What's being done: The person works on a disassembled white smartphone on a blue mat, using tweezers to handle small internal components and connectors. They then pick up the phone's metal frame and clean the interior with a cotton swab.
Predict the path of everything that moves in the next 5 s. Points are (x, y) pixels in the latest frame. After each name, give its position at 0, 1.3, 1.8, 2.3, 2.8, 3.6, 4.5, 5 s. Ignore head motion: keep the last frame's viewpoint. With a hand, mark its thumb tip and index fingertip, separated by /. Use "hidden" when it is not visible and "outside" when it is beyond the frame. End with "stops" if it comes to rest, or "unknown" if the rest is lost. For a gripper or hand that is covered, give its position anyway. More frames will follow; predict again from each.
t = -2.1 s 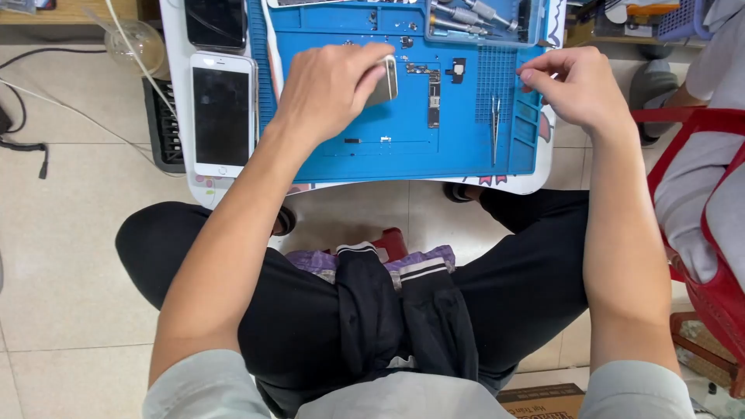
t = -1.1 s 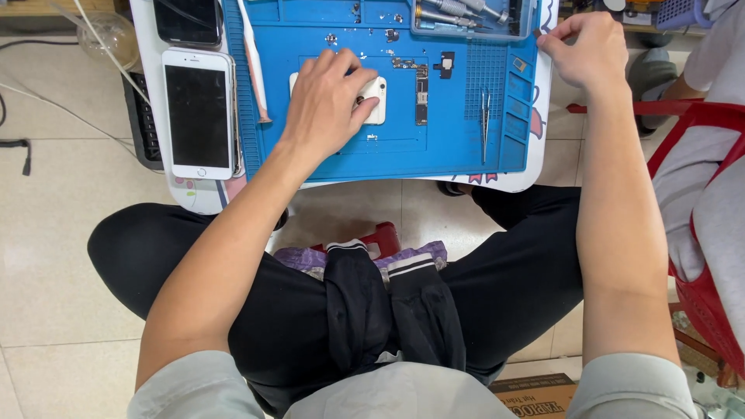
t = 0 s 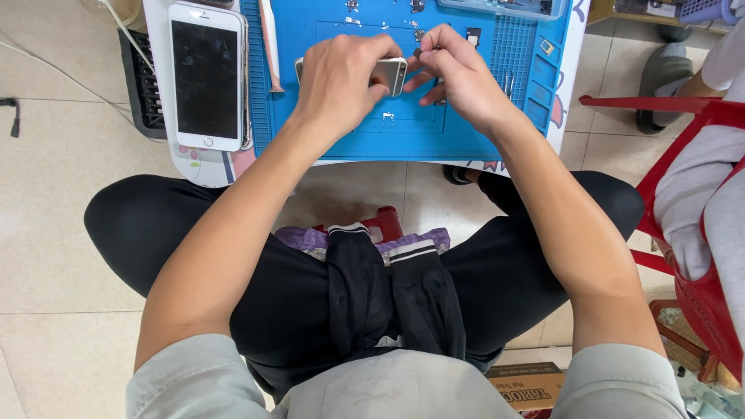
white-gold smartphone housing: (356, 76) (364, 73) (377, 62) (377, 77) (368, 79) (363, 78) stops
small dark scraper blade: hidden (417, 65) (432, 56) (428, 61) (424, 58) (419, 66) (409, 57) (409, 56)
left hand: (385, 83)/(394, 59) (388, 80)/(381, 73) (398, 75)/(384, 42) (400, 99)/(393, 53) (397, 99)/(400, 43) (392, 102)/(390, 54) (386, 105)/(390, 65) (384, 106)/(389, 67)
right hand: (426, 54)/(424, 57) (428, 68)/(426, 68) (439, 61)/(434, 63) (437, 65)/(431, 65) (433, 57)/(427, 61) (433, 61)/(421, 62) (426, 56)/(412, 60) (423, 50)/(412, 60)

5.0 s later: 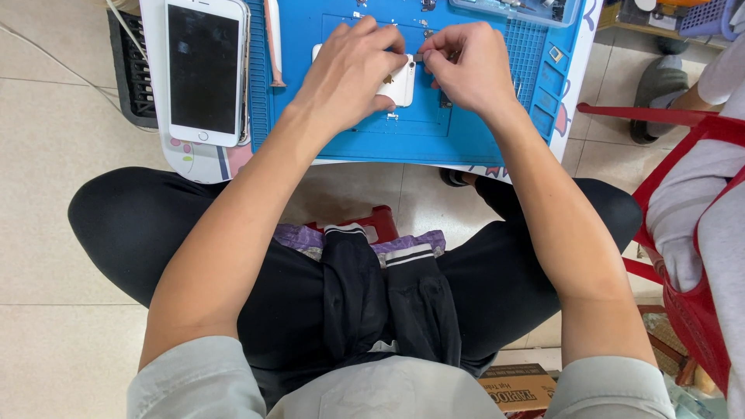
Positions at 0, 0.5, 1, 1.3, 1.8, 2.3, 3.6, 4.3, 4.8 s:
small dark scraper blade: (418, 57) (417, 57) (414, 57) (416, 56) (415, 57) (414, 57) (411, 58) (429, 40) (418, 53)
left hand: (389, 107)/(396, 68) (388, 108)/(393, 70) (389, 105)/(394, 68) (390, 104)/(395, 68) (393, 103)/(392, 67) (391, 104)/(395, 66) (390, 105)/(396, 65) (398, 102)/(402, 60) (396, 85)/(392, 63)
right hand: (433, 52)/(421, 61) (432, 50)/(421, 60) (426, 50)/(417, 60) (427, 48)/(420, 58) (425, 49)/(419, 58) (423, 49)/(418, 58) (422, 52)/(414, 60) (438, 34)/(430, 38) (424, 49)/(422, 42)

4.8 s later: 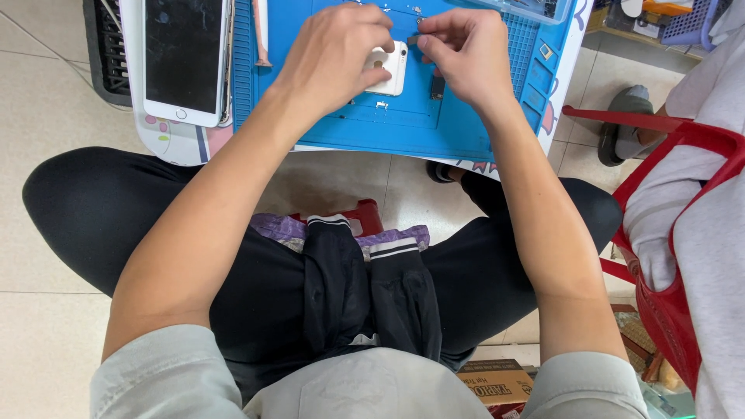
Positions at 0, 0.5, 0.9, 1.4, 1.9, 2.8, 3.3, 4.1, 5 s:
left hand: (389, 73)/(386, 50) (396, 91)/(378, 46) stops
right hand: (419, 37)/(417, 30) (420, 39)/(417, 41) (422, 38)/(416, 44) (421, 38)/(416, 45) stops

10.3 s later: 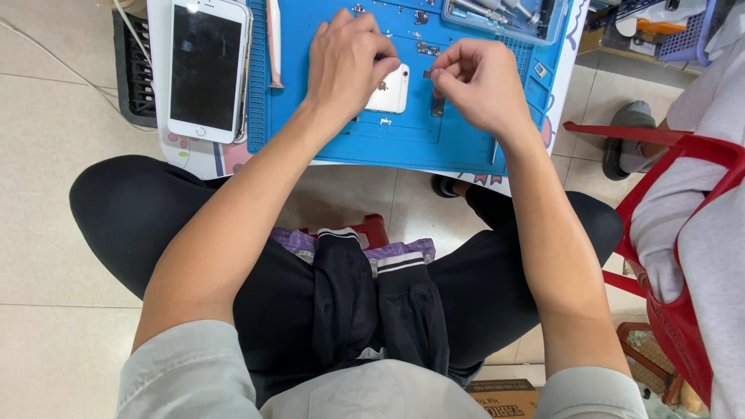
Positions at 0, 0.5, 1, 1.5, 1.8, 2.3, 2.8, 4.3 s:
small dark scraper blade: (427, 74) (437, 96) (416, 97) (424, 88) (404, 94) stops
left hand: (400, 60)/(390, 60) (436, 80)/(437, 71) (414, 92)/(405, 109) (396, 89)/(368, 78) (391, 108)/(383, 79) (391, 108)/(380, 79) stops
right hand: (438, 74)/(433, 77) (445, 96)/(443, 94) (422, 103)/(413, 94) (431, 92)/(428, 87) (412, 97)/(409, 95) (411, 107)/(404, 102) (406, 104)/(403, 104) (422, 108)/(407, 105)

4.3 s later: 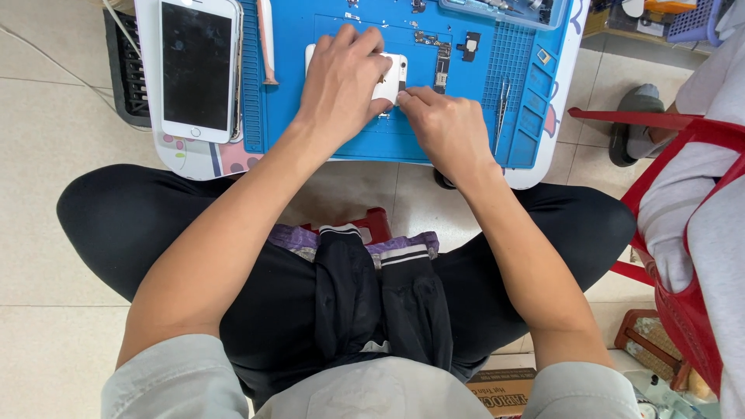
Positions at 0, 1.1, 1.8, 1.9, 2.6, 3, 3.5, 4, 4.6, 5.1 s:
small dark scraper blade: (402, 87) (402, 86) (402, 84) (402, 80) (404, 76) (410, 78) (415, 79) (412, 81) (415, 63) (414, 67)
left hand: (389, 106)/(375, 79) (389, 104)/(378, 76) (390, 104)/(377, 76) (390, 105)/(377, 77) (388, 103)/(379, 70) (390, 105)/(382, 70) (392, 108)/(380, 72) (391, 108)/(391, 59) stops
right hand: (421, 104)/(406, 100) (417, 102)/(404, 98) (417, 98)/(406, 99) (421, 95)/(409, 101) (412, 90)/(407, 96) (419, 83)/(412, 78) (424, 83)/(418, 79) (422, 81)/(415, 81) (430, 67)/(420, 66) (429, 69)/(417, 63)

